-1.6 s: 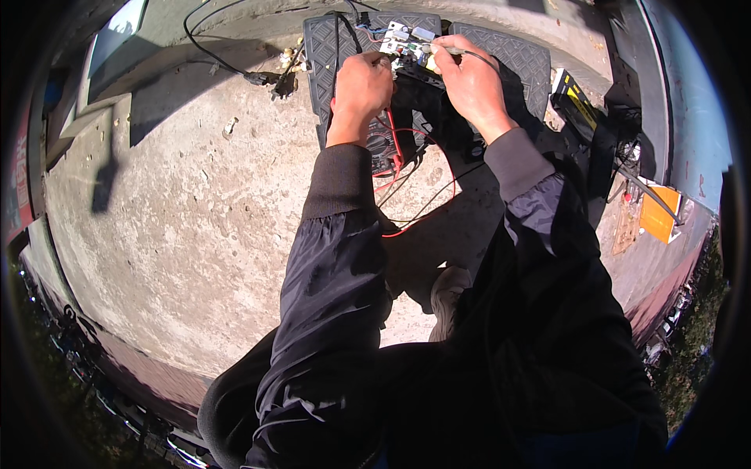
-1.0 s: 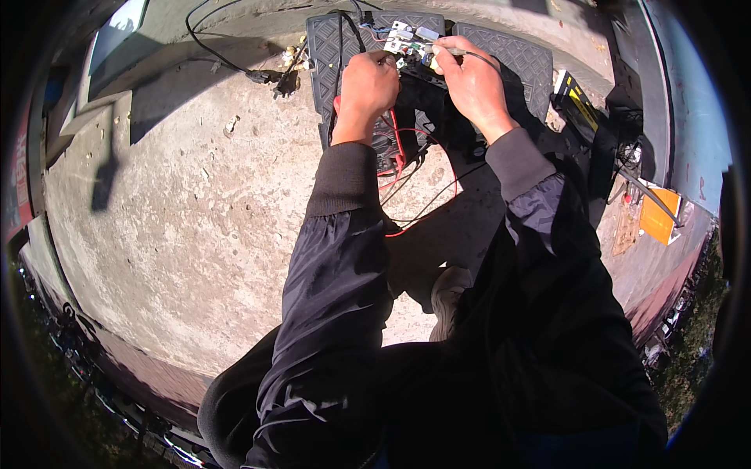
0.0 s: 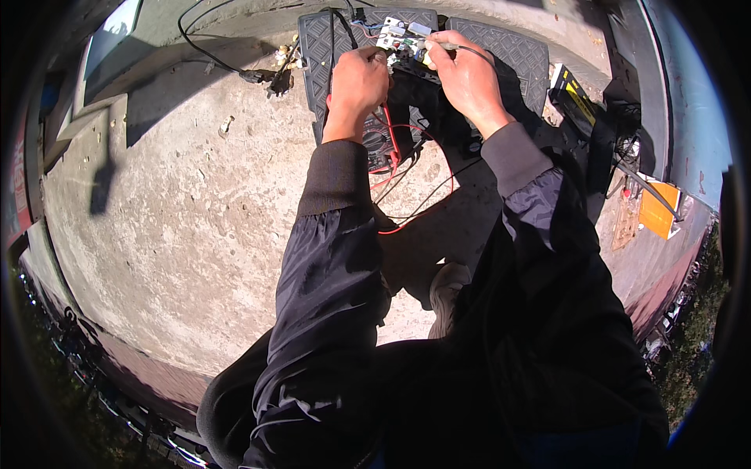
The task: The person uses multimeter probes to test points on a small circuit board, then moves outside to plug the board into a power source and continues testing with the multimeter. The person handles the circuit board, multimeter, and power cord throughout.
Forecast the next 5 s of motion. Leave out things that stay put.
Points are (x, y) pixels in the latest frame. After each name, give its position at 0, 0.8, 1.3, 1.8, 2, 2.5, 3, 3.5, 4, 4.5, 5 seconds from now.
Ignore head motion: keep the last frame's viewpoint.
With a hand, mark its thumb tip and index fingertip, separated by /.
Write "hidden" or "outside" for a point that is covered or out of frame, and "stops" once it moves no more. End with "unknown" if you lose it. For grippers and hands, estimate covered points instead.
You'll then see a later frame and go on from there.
gray test probe with red lead: (375, 57) (370, 59) (350, 61) (362, 81) (380, 84) (396, 93) (416, 107) (401, 96) (391, 77) stops
gray test probe with black lead: (439, 45) (470, 36) (462, 38) (460, 44) (462, 45) (467, 49) (468, 50) (465, 59) (451, 73) (445, 72) (443, 73)
left hand: (381, 56)/(385, 60) (376, 59)/(381, 67) (352, 67)/(362, 75) (363, 87)/(373, 93) (375, 89)/(384, 96) (390, 98)/(396, 96) (410, 110)/(417, 111) (397, 102)/(404, 104) (389, 85)/(392, 83) stops
right hand: (432, 46)/(432, 43) (461, 29)/(460, 29) (458, 38)/(456, 32) (456, 46)/(454, 41) (459, 47)/(455, 42) (462, 47)/(462, 44) (462, 48)/(460, 44) (461, 54)/(455, 56) (445, 79)/(441, 70) (440, 78)/(434, 69) (439, 79)/(434, 72)

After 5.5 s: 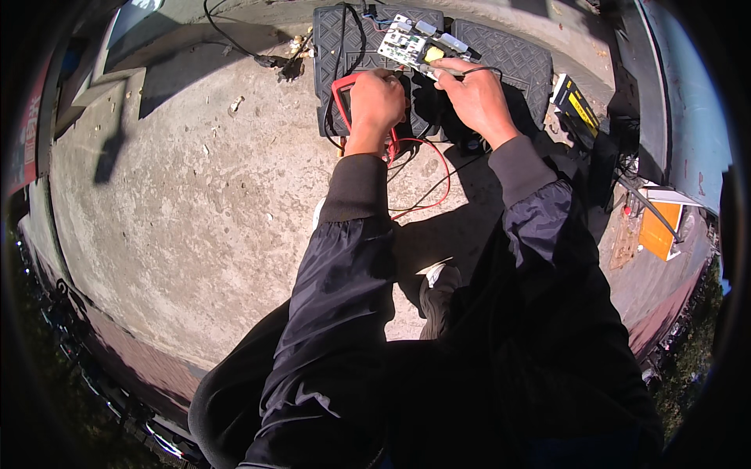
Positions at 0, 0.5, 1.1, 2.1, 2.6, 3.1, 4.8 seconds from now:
gray test probe with red lead: (395, 74) (404, 76) (412, 71) stops
left hand: (391, 80)/(397, 82) (401, 82)/(400, 80) (411, 84)/(407, 82) stops

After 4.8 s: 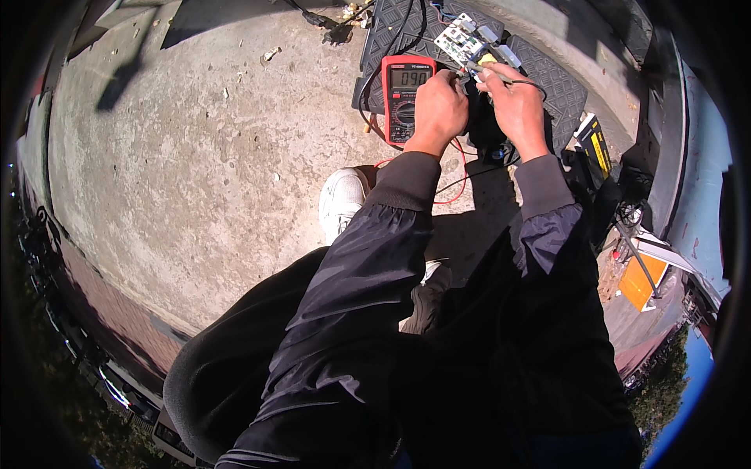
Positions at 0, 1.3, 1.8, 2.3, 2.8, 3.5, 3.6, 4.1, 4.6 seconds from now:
gray test probe with red lead: (459, 74) (452, 72) (452, 71) (448, 74) (457, 98) (458, 88) (455, 86) (450, 83) (456, 85)
gray test probe with black lead: hidden (500, 79) (500, 79) (504, 82) (543, 101) (533, 103) (533, 103) (531, 101) (527, 97)
left hand: (458, 81)/(455, 83) (451, 76)/(450, 75) (450, 74)/(450, 73) (443, 78)/(444, 77) (450, 99)/(450, 98) (454, 94)/(452, 92) (451, 93)/(448, 92) (442, 88)/(439, 86) (452, 92)/(448, 87)

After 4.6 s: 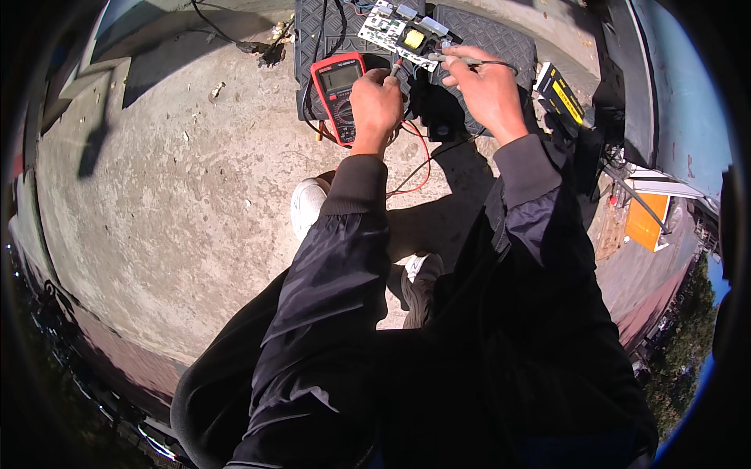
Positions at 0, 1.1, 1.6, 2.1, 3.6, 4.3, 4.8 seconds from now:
gray test probe with black lead: (462, 61) (449, 60) (443, 61) (441, 61) (435, 57) (475, 50) (474, 51)
right hand: (451, 59)/(445, 55) (439, 62)/(436, 55) (433, 64)/(433, 57) (429, 63)/(430, 57) (424, 57)/(430, 56) (468, 43)/(464, 43) (467, 46)/(461, 47)

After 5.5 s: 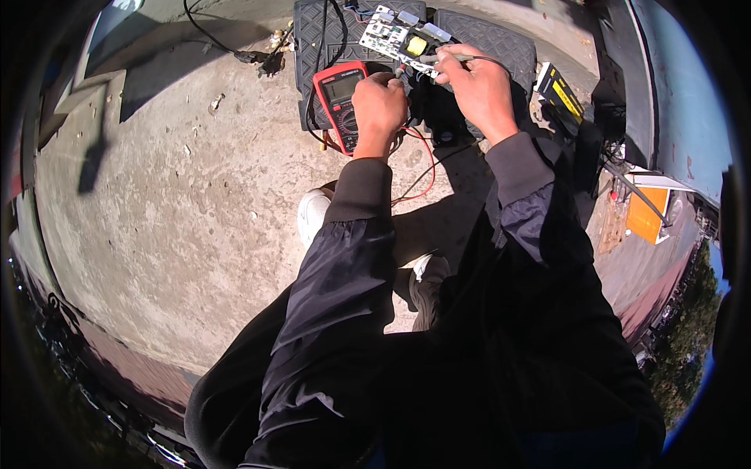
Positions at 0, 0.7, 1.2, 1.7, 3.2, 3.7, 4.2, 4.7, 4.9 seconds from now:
gray test probe with black lead: (452, 59) (442, 60) stops
right hand: (443, 56)/(439, 54) (431, 60)/(430, 57) (428, 64)/(430, 59) stops

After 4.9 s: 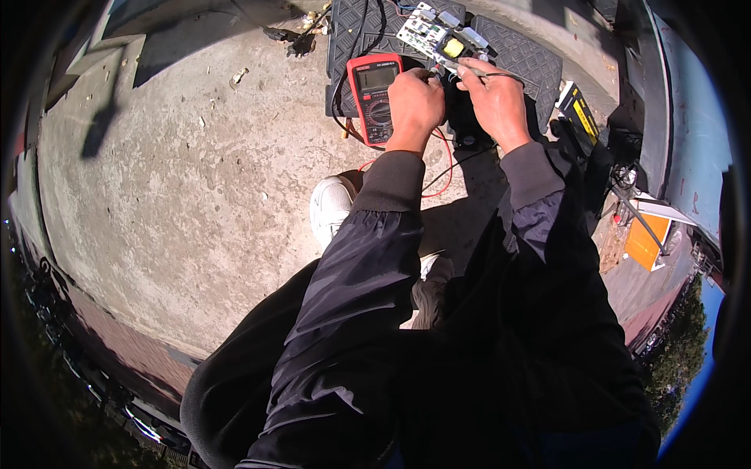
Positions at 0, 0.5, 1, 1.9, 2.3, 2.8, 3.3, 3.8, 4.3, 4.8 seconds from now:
gray test probe with red lead: (434, 74) (435, 73) (435, 73) (435, 74) (435, 73) (434, 73) (435, 74) (435, 74) (429, 75) (394, 52)
gray test probe with black lead: (472, 69) (471, 69) (471, 70) (471, 69) (471, 70) (471, 70) (471, 70) (471, 70) (486, 65) (483, 58)
left hand: (434, 80)/(431, 80) (434, 80)/(430, 80) (433, 79)/(430, 80) (434, 80)/(430, 79) (434, 80)/(430, 79) (434, 80)/(430, 79) (433, 80)/(430, 80) (434, 80)/(429, 79) (429, 82)/(425, 80) (390, 60)/(390, 59)
right hand: (461, 71)/(463, 65) (462, 72)/(463, 65) (461, 71)/(462, 65) (462, 70)/(463, 65) (462, 71)/(464, 66) (462, 70)/(464, 65) (463, 71)/(464, 66) (463, 71)/(463, 67) (481, 64)/(479, 60) (481, 55)/(475, 53)

